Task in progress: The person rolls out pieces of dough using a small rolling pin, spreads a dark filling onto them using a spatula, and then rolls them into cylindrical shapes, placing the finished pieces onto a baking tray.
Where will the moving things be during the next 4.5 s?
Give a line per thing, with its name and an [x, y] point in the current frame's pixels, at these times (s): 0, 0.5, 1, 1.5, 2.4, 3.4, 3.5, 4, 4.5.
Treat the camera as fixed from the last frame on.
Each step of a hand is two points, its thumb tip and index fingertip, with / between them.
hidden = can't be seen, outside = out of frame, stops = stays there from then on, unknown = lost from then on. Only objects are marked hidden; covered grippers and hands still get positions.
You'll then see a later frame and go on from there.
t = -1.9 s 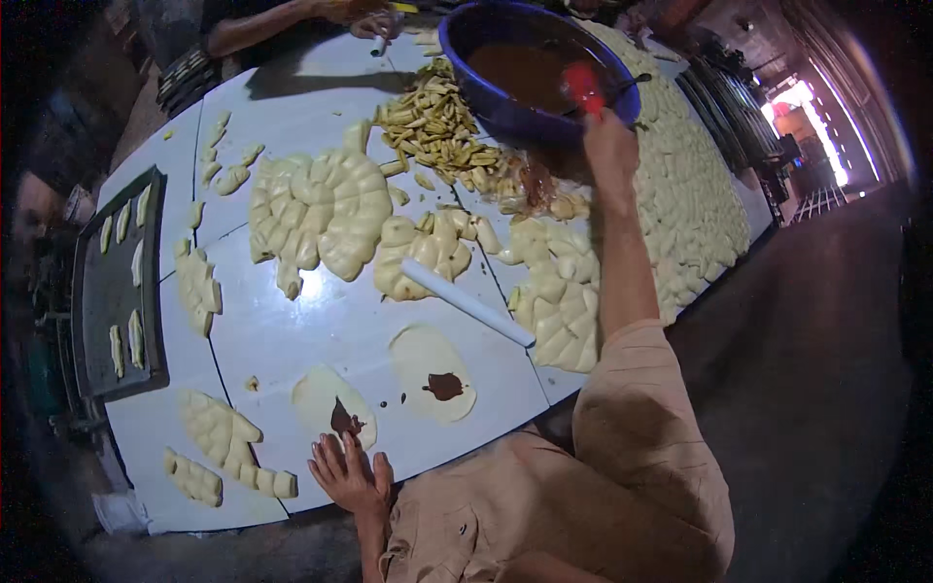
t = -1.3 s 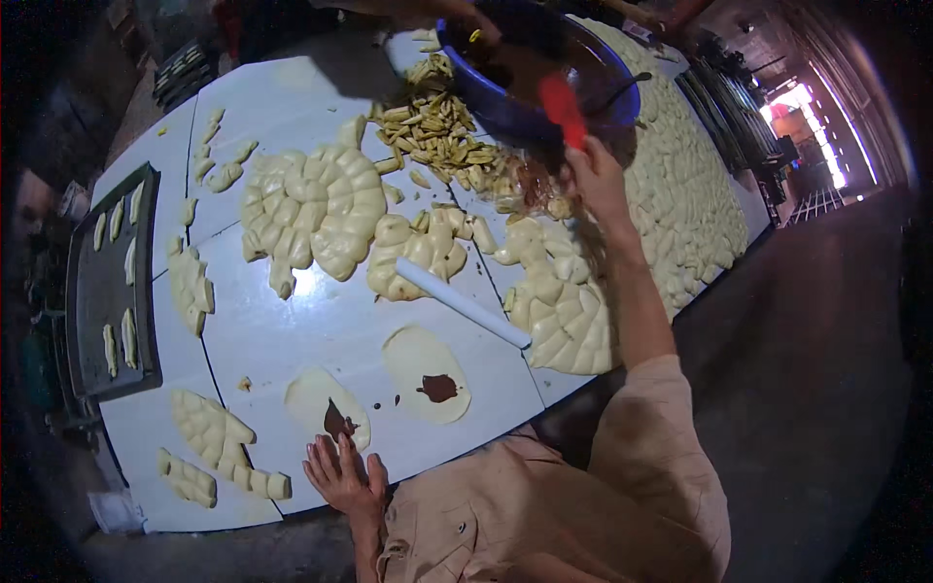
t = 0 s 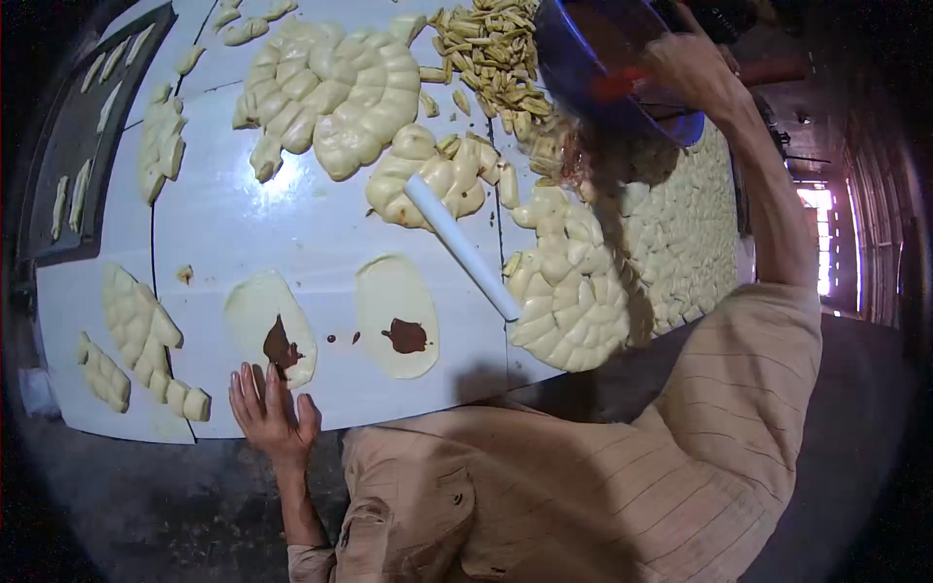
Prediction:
red spatula: [624, 82] [653, 139] [654, 163] [598, 195] stops
banana slice: hidden hidden hidden hidden [525, 243] [412, 343] stops
banana slice: hidden hidden hidden hidden [531, 239] [456, 312] [454, 315] [354, 350] [282, 358]
left hand: [297, 393]/[269, 363] [294, 392]/[274, 362] [305, 400]/[289, 371] [306, 405]/[289, 378] [300, 393]/[278, 366] [404, 349]/[399, 330] [408, 347]/[402, 334] [300, 382]/[290, 368] [293, 366]/[281, 348]
right hand: [653, 66]/[651, 64] [669, 177]/[664, 157] [652, 176]/[644, 187] [547, 119]/[554, 109] [529, 246]/[526, 239] [455, 317]/[452, 302] [453, 318]/[449, 306] [359, 351]/[355, 334] [310, 351]/[305, 333]

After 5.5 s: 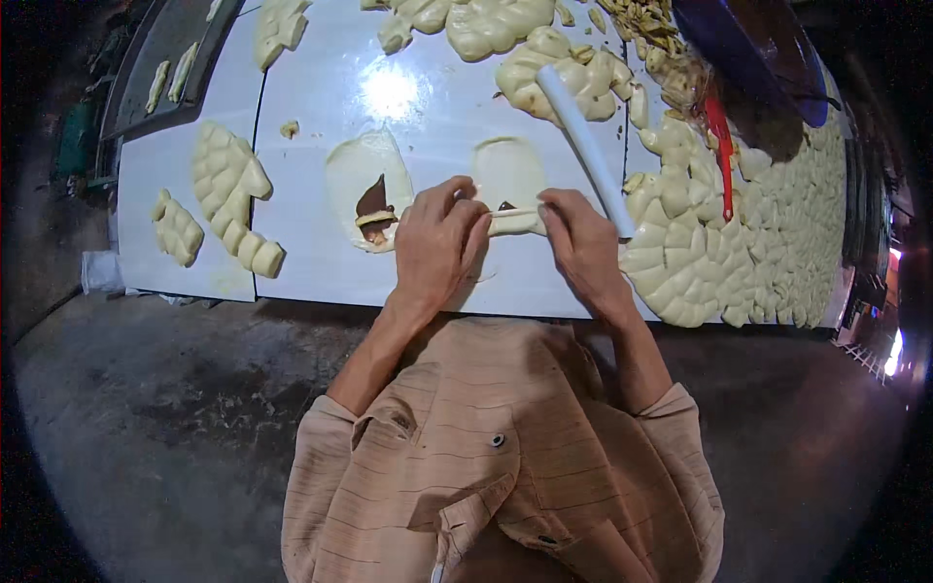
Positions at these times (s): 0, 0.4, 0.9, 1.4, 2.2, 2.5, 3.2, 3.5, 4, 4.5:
flattened dough with chocolate filling: [510, 197] [509, 194] [508, 194] [507, 191] [506, 184] [504, 181] [509, 181] [505, 181] [501, 171] [500, 165]
left hand: [482, 222]/[479, 207] [496, 242]/[498, 218] [493, 233]/[485, 212] [481, 213]/[472, 197] [474, 209]/[481, 177] [502, 198]/[486, 135] [508, 197]/[486, 123] [488, 229]/[489, 198] [482, 202]/[479, 181] [472, 194]/[478, 174]
right hand: [551, 209]/[549, 198] [543, 234]/[535, 214] [544, 215]/[546, 199] [538, 201]/[544, 187] [536, 193]/[538, 170] [507, 200]/[519, 136] [525, 180]/[535, 130] [533, 222]/[535, 198] [530, 196]/[530, 175] [529, 195]/[522, 168]

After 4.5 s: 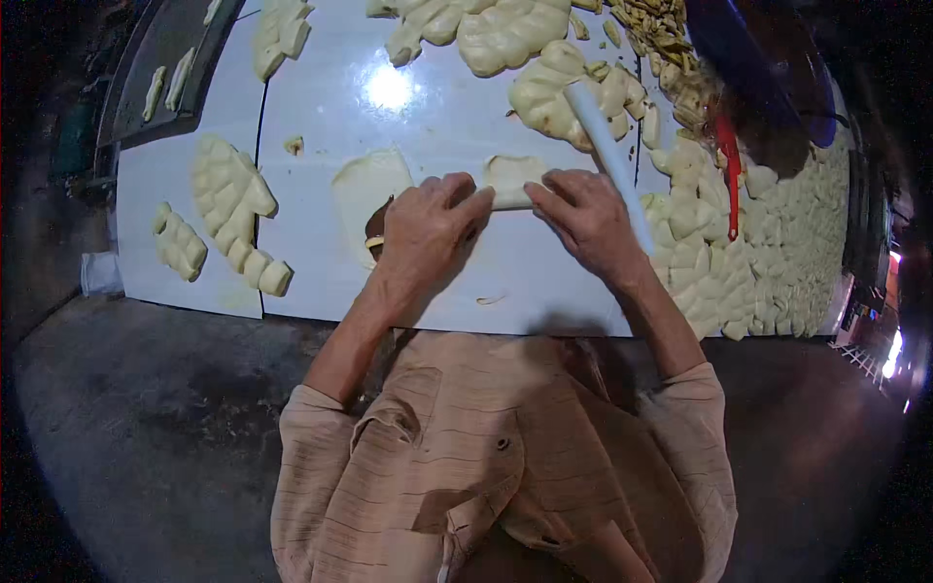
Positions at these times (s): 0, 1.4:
flattened dough with chocolate filling: [512, 189] [513, 163]
left hand: [481, 214]/[488, 195] [495, 185]/[498, 157]
right hand: [539, 215]/[533, 188] [538, 190]/[530, 156]

